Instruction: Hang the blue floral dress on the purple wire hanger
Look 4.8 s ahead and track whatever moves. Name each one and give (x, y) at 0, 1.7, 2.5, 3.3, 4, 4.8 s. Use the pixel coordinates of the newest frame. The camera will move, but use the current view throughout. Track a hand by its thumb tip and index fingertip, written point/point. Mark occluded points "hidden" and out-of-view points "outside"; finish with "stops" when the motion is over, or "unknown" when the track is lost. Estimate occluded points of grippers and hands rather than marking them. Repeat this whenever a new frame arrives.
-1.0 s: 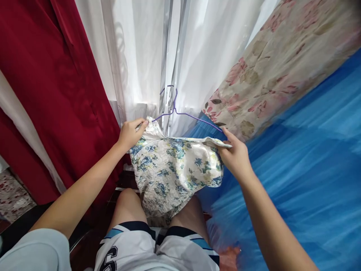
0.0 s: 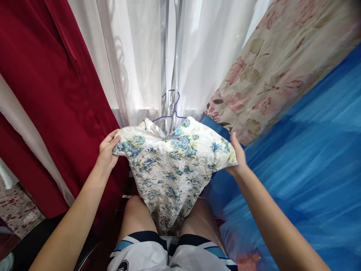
blue floral dress: (171, 166) (162, 173) (158, 171) (162, 170) (164, 167) (170, 181)
purple wire hanger: (174, 123) (172, 131) (165, 132) stops
left hand: (122, 136)/(120, 130) (143, 192)/(152, 185) (143, 196)/(136, 190) (159, 185)/(162, 179) (163, 137)/(165, 136) (146, 162)/(145, 162)
right hand: (225, 131)/(208, 137) (186, 196)/(182, 194) (174, 196)/(177, 204) (165, 136)/(167, 143) (165, 143)/(164, 142) (177, 191)/(180, 196)

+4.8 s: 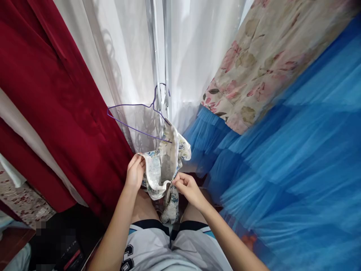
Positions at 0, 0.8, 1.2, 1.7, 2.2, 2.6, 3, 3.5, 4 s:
blue floral dress: (166, 173) (197, 220) (173, 165) (161, 163) (161, 165) (165, 164) (165, 159) (102, 202) (163, 159)
purple wire hanger: (148, 118) (148, 118) (148, 118) (156, 121) (158, 120) (155, 113) (150, 108) (118, 155) (182, 109)
left hand: (142, 157)/(142, 156) (184, 222)/(184, 217) (143, 170)/(138, 176) (118, 140)/(120, 140) (126, 119)/(126, 118) (135, 122)/(133, 118) (139, 116)/(140, 118) (159, 131)/(160, 128) (119, 133)/(141, 132)
right hand: (173, 182)/(176, 187) (204, 195)/(206, 203) (188, 115)/(189, 117) (177, 124)/(170, 117) (187, 127)/(182, 133) (214, 110)/(205, 116) (196, 111)/(187, 109) (163, 168)/(159, 143) (201, 138)/(209, 122)

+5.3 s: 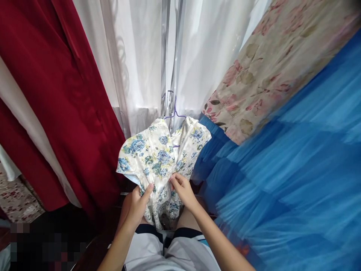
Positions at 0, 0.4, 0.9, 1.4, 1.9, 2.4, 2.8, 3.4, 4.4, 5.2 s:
blue floral dress: (161, 166) (161, 166) (179, 162) (166, 163) (172, 165) (175, 158) (188, 171) (175, 195) (155, 167) (175, 167)
right hand: (171, 176)/(172, 185) (177, 182)/(180, 191) (169, 196)/(173, 205) (180, 127)/(180, 132) (177, 133)/(181, 140) (177, 155)/(181, 161) (202, 175)/(205, 179) (188, 174)/(187, 180) (185, 145)/(184, 149) (210, 133)/(211, 132)

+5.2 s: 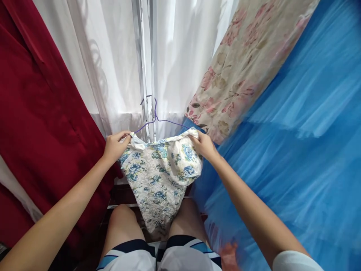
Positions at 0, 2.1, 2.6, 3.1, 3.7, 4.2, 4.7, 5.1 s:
blue floral dress: (160, 175) hidden (142, 182) (138, 176) (141, 169) (143, 171) (146, 176) (147, 179)
purple wire hanger: (157, 128) hidden hidden (148, 135) stops
right hand: (191, 136)/(192, 136) (196, 218)/(178, 205) (168, 201)/(163, 198) (146, 187)/(148, 189) (145, 201)/(148, 209) (146, 194)/(152, 204) (144, 131)/(145, 137) (149, 140)/(152, 147)

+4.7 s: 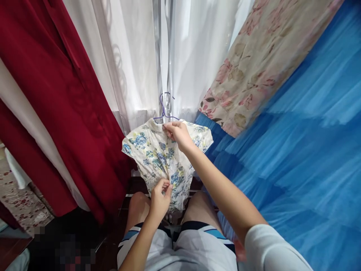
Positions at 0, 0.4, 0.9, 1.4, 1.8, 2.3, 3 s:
blue floral dress: (166, 162) (169, 163) (162, 148) (180, 172) (188, 201) (201, 187) (171, 165)
left hand: (171, 185)/(171, 185) (168, 131)/(170, 131) (110, 128)/(114, 132) (162, 154)/(164, 157) (197, 174)/(200, 169) (183, 191)/(179, 196) (135, 159)/(138, 159)
right hand: (165, 123)/(166, 128) (170, 130)/(172, 136) (169, 151)/(172, 157) (190, 176)/(195, 182) (187, 189)/(181, 185) (212, 153)/(213, 156) (181, 128)/(181, 129)

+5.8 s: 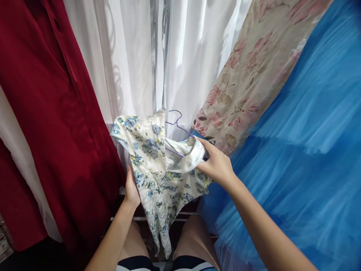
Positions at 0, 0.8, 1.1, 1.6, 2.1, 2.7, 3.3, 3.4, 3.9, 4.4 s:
blue floral dress: (160, 175) (158, 185) (159, 184) (169, 179) (161, 179) (165, 181) (179, 183) (179, 186) (182, 222) (179, 215)
purple wire hanger: (177, 133) (168, 140) stops
right hand: (192, 161)/(196, 138) (174, 205)/(172, 209) (167, 203)/(170, 217) (165, 214)/(167, 227) (169, 137)/(168, 143) (167, 155)/(168, 163) (193, 176)/(192, 184) (196, 178)/(195, 187) (177, 200)/(173, 194) (193, 201)/(200, 208)

